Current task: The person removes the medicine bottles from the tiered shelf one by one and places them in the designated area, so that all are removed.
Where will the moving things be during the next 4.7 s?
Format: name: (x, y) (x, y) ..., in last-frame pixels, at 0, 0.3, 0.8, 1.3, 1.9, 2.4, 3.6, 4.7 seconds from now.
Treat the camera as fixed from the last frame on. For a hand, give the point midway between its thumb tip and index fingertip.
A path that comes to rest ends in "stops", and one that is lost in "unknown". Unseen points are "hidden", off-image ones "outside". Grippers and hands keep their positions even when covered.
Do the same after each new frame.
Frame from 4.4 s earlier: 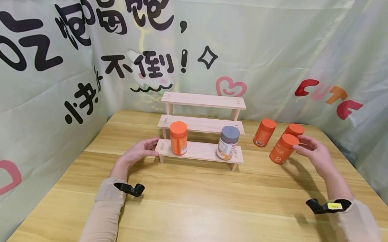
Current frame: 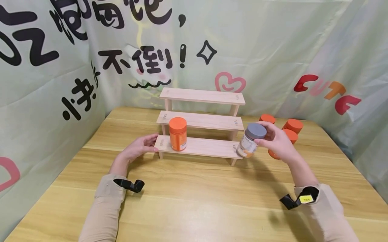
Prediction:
white medicine bottle with gray cap: (251, 141) (259, 142) (270, 146) (274, 152) (277, 157) stops
right hand: (258, 132) (267, 133) (278, 139) (281, 144) (285, 149) (285, 150) (291, 148) (278, 126)

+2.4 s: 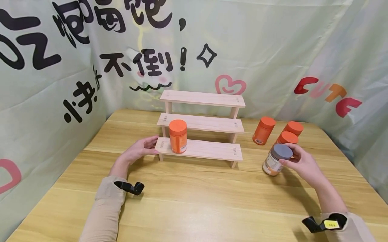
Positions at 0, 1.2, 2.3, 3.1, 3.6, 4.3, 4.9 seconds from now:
right hand: (285, 153) (292, 151) (278, 128) (231, 123) (208, 120) (186, 128) (181, 130)

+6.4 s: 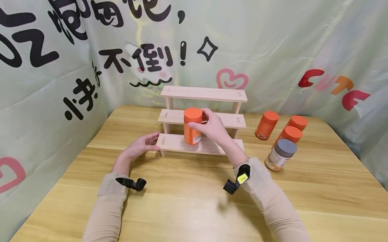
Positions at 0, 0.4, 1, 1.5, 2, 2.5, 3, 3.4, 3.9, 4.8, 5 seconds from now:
orange medicine bottle: (193, 126) (201, 123) (218, 121) (237, 119) (253, 118) (274, 117) (295, 119) (314, 126) (326, 140) (316, 158) (315, 159)
right hand: (195, 118) (204, 115) (222, 112) (242, 109) (260, 109) (281, 108) (305, 111) (324, 118) (336, 133) (323, 153) (325, 155)

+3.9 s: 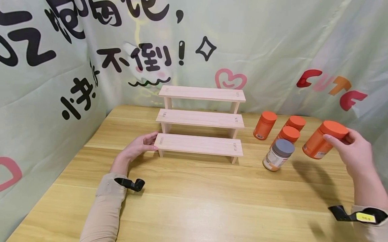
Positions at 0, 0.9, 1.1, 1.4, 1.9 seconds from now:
orange medicine bottle: (324, 140) (313, 158) stops
right hand: (334, 133) (321, 153) stops

